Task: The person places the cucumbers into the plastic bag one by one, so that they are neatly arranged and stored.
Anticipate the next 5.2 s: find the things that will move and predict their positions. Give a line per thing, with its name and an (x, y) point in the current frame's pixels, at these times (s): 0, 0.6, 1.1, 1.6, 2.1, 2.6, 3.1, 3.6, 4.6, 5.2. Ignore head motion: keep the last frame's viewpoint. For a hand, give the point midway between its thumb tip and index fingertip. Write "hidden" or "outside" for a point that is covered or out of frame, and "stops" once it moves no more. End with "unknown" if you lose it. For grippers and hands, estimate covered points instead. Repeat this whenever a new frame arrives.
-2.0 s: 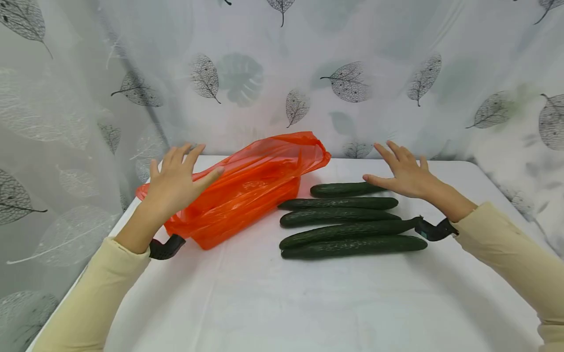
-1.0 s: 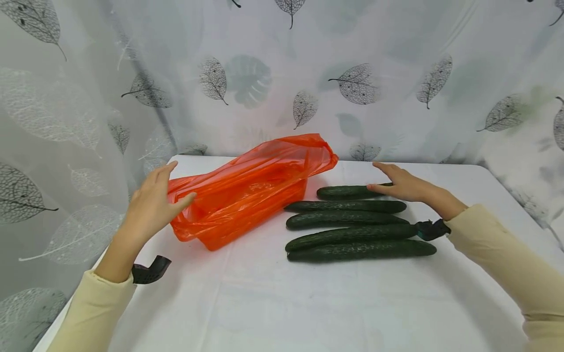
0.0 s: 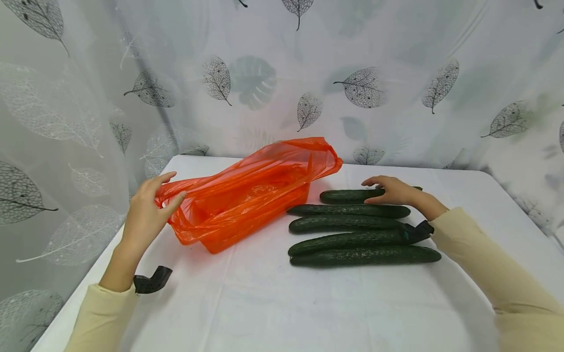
dark green cucumber: (370, 196) (370, 194) (370, 196) (372, 196) (370, 194) (365, 194) (360, 197) (353, 196) (329, 188) (311, 184)
right hand: (365, 194) (364, 196) (364, 196) (364, 196) (359, 196) (353, 199) (350, 201) (344, 201) (322, 194) (305, 191)

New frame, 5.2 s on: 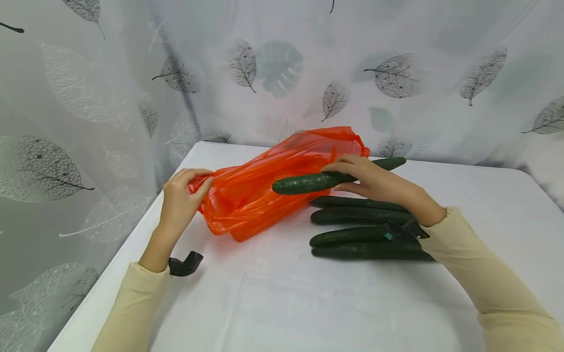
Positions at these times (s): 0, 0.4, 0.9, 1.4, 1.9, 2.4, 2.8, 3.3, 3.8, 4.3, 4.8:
dark green cucumber: (339, 177) (325, 171) (303, 169) (291, 169) (286, 172) (280, 178) (279, 184) (278, 188) stops
right hand: (332, 183) (319, 177) (298, 176) (286, 175) (282, 175) (276, 181) (276, 186) (275, 191) stops

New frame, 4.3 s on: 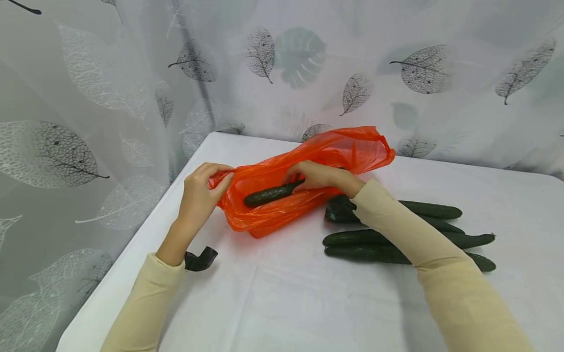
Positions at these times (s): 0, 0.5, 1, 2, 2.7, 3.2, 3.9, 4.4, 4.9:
right hand: (290, 189) (290, 187) (294, 188) (325, 190) (347, 200) (362, 204) (372, 202) stops

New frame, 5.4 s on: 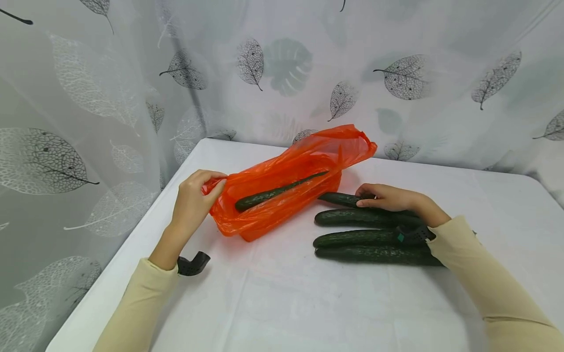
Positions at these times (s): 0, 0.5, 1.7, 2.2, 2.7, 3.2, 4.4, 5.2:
tapered dark green cucumber: (380, 205) (380, 202) (373, 201) (372, 194) (366, 187) (349, 179) (312, 171) (293, 168)
right hand: (360, 203) (360, 200) (354, 202) (351, 198) (344, 194) (330, 185) (296, 178) (279, 177)

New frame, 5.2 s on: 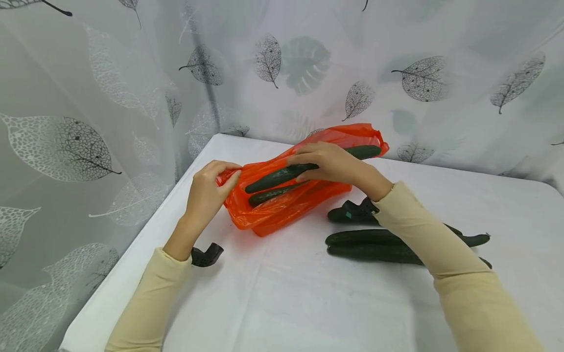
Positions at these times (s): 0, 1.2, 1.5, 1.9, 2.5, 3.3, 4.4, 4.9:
tapered dark green cucumber: (313, 165) (301, 171) (300, 172) (301, 172) (300, 172) (297, 176) stops
right hand: (296, 174) (286, 177) (286, 179) (287, 179) (285, 181) (286, 182) (301, 174) (302, 180)

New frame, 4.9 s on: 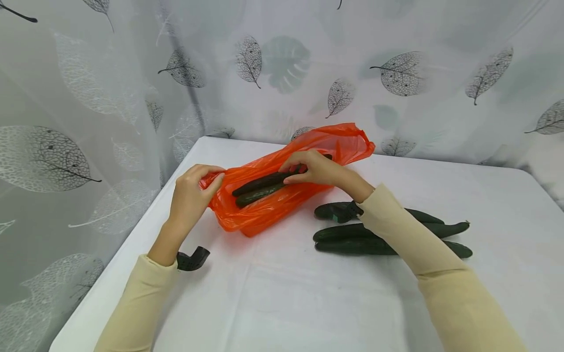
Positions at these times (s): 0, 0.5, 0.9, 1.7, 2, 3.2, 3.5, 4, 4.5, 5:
curved dark green cucumber: (380, 211) (380, 211) (380, 211) (380, 211) (380, 212) (378, 210) (379, 205) (377, 200) (376, 189) (370, 183)
right hand: (286, 178) (291, 188) (308, 198) (341, 208) (348, 211) (357, 210) (358, 204) (358, 199) (359, 191) (354, 184)

